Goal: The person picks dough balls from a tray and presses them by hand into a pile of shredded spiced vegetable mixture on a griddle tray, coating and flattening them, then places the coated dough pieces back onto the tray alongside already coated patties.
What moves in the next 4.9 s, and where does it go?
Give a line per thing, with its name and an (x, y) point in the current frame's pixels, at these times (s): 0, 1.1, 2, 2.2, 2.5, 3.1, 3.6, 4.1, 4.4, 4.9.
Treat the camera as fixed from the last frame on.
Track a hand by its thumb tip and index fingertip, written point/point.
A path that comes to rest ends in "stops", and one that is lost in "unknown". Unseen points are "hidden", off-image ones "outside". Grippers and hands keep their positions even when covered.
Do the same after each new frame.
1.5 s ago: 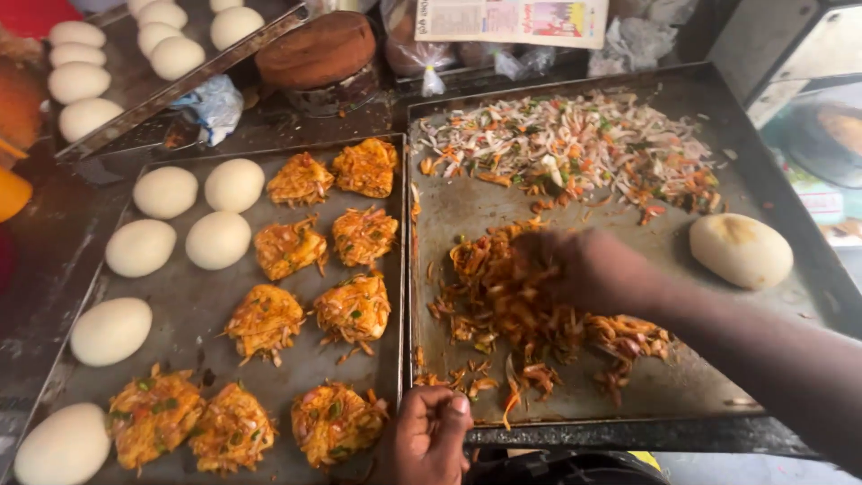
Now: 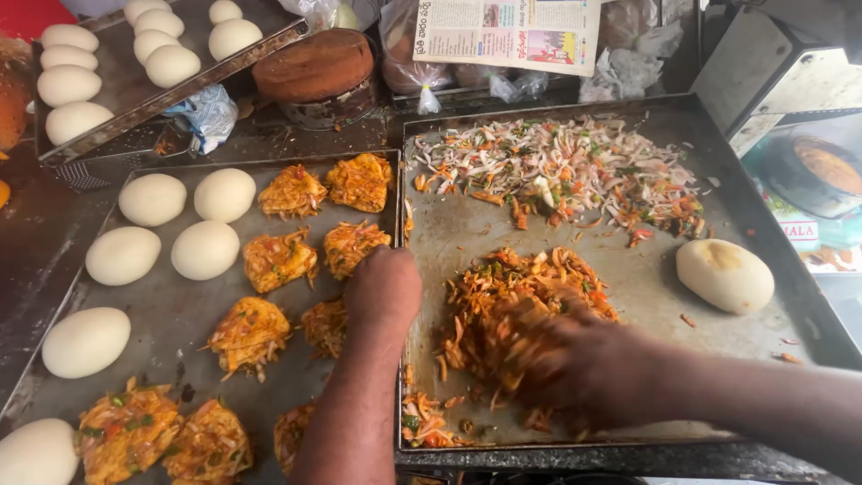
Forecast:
pile of orange spiced shredded vegetables: (523, 321) (525, 341) (525, 340) (522, 341) (505, 342) (525, 343) (513, 325) (539, 320) (519, 322) (525, 337)
right hand: (555, 426)/(506, 404) (507, 288)/(510, 261) (521, 253)/(520, 263) (537, 272)/(536, 255) (530, 357)/(518, 333) (492, 288)/(497, 256) (523, 335)/(514, 313) (572, 325)/(568, 244) (554, 371)/(549, 336) (520, 332)/(503, 286)

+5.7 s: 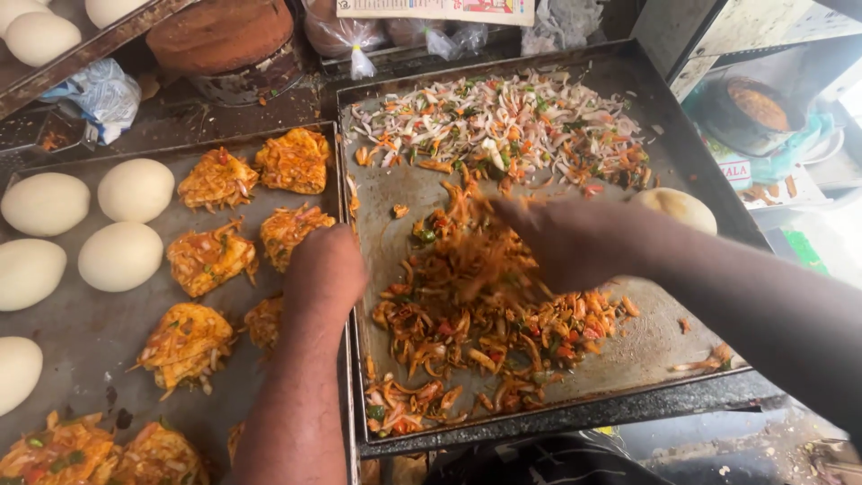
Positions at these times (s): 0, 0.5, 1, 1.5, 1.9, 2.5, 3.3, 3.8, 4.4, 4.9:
pile of orange spiced shredded vegetables: (485, 303) (480, 294) (472, 291) (479, 300) (472, 290) (467, 306) (472, 309) (482, 305) (493, 281) (516, 286)
left hand: (344, 254)/(349, 248) (347, 257)/(351, 253) (348, 250)/(351, 251) (352, 249)/(351, 253) (356, 240)/(351, 241) (355, 241)/(350, 248) (354, 243)/(348, 247) (346, 238)/(342, 245) (349, 243)/(345, 244) (353, 243)/(349, 247)
right hand: (526, 298)/(503, 215) (506, 238)/(515, 219) (520, 331)/(480, 303) (509, 263)/(498, 213) (528, 298)/(505, 255) (482, 325)/(458, 292) (539, 338)/(527, 252) (481, 235)/(496, 225) (481, 317)/(471, 294) (522, 248)/(521, 205)

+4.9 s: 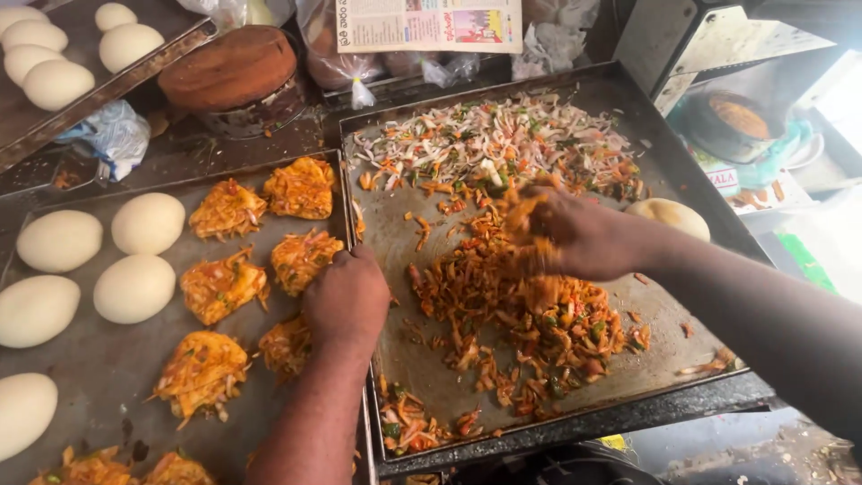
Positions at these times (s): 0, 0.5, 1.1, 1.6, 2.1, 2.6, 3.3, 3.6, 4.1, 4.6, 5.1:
pile of orange spiced shredded vegetables: (523, 299) (513, 307) (503, 317) (513, 299) (530, 307) (508, 291) (511, 283) (509, 281) (530, 294) (543, 316) (538, 326)
right hand: (526, 261)/(522, 221) (528, 285)/(517, 268) (427, 254)/(413, 219) (505, 376)/(465, 364) (531, 243)/(509, 224) (575, 377)/(560, 294) (426, 400)/(390, 388) (515, 327)/(489, 288) (490, 251)/(484, 222) (515, 319)/(490, 305) (477, 254)/(459, 228)

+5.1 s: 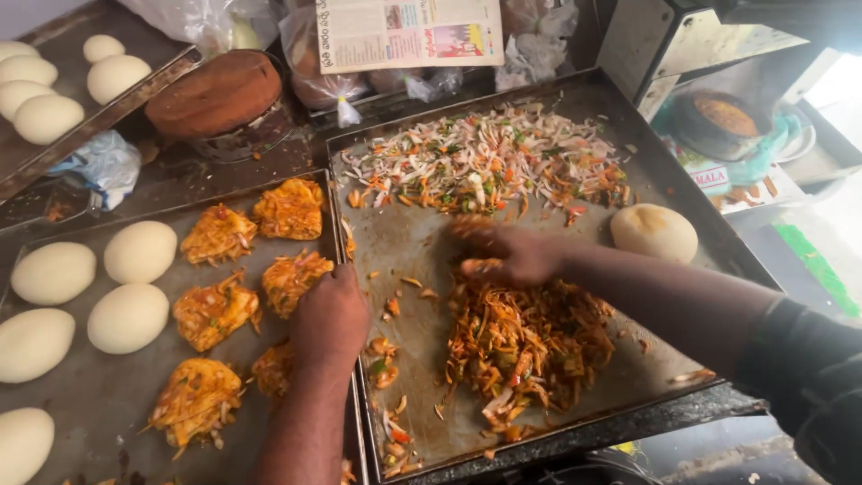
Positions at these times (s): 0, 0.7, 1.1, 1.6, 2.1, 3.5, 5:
pile of orange spiced shredded vegetables: (525, 337) (511, 346) (520, 349) (517, 345) (507, 341) (486, 353) (486, 348)
right hand: (460, 267)/(444, 242) (365, 245)/(361, 221) (410, 371)/(375, 368) (453, 279)/(439, 247) (505, 398)/(476, 380) (563, 393)/(537, 303) (549, 337)/(537, 262)

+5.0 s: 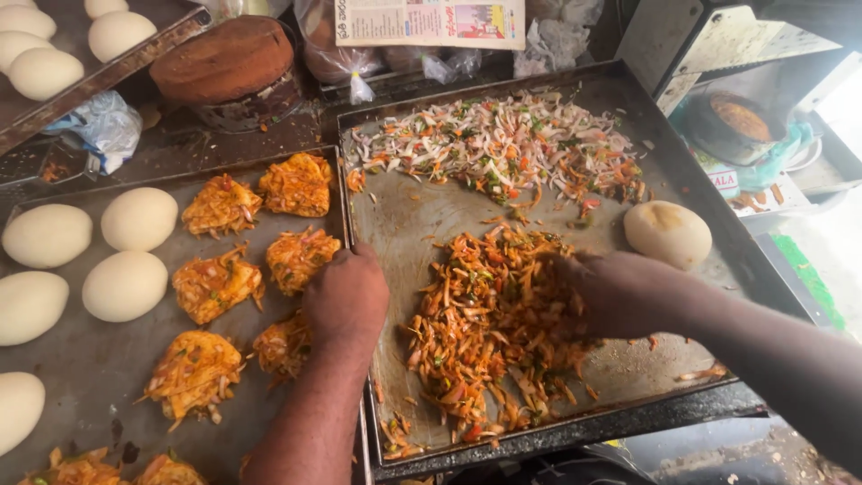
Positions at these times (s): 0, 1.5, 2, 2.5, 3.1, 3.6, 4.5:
pile of orange spiced shredded vegetables: (496, 330) hidden hidden (500, 326) (493, 335) (507, 325) (532, 305)
left hand: (361, 264)/(357, 266) (413, 442)/(391, 408) (415, 432)/(399, 410) (414, 426)/(398, 408) (408, 424)/(398, 402) (404, 425)/(399, 405) (362, 245)/(356, 247)

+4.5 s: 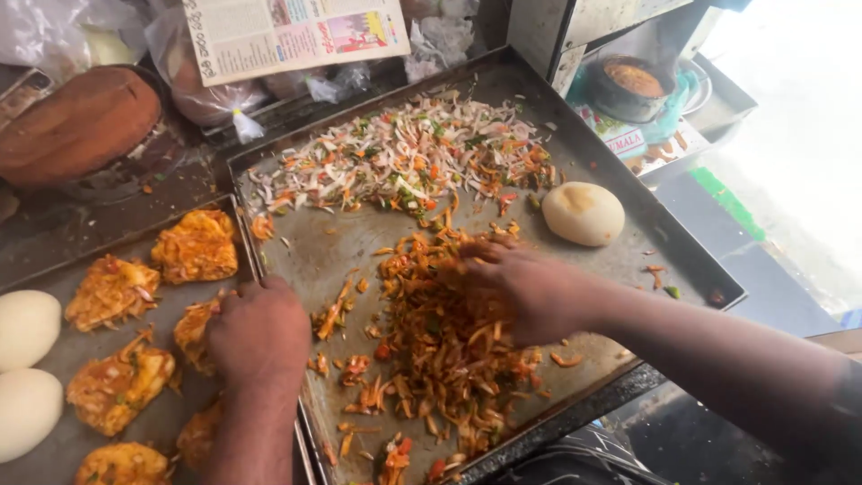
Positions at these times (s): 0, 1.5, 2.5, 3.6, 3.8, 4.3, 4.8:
stained white dough ball: (583, 213) (583, 213) (583, 213) (512, 239) (401, 312) (426, 308) (447, 299)
pile of orange spiced shredded vegetables: (451, 330) (449, 325) (416, 344) (403, 378) stops
left hand: (277, 299)/(273, 301) (261, 298)/(261, 303) (252, 298)/(252, 303) (251, 303)/(250, 307) (252, 300)/(247, 303) (261, 304)/(258, 306) (261, 298)/(255, 300)
right hand: (499, 323)/(451, 274) (450, 310)/(425, 281) (347, 314)/(333, 269) (503, 227)/(499, 192) (396, 330)/(390, 259) (468, 379)/(452, 345) (460, 357)/(432, 318)

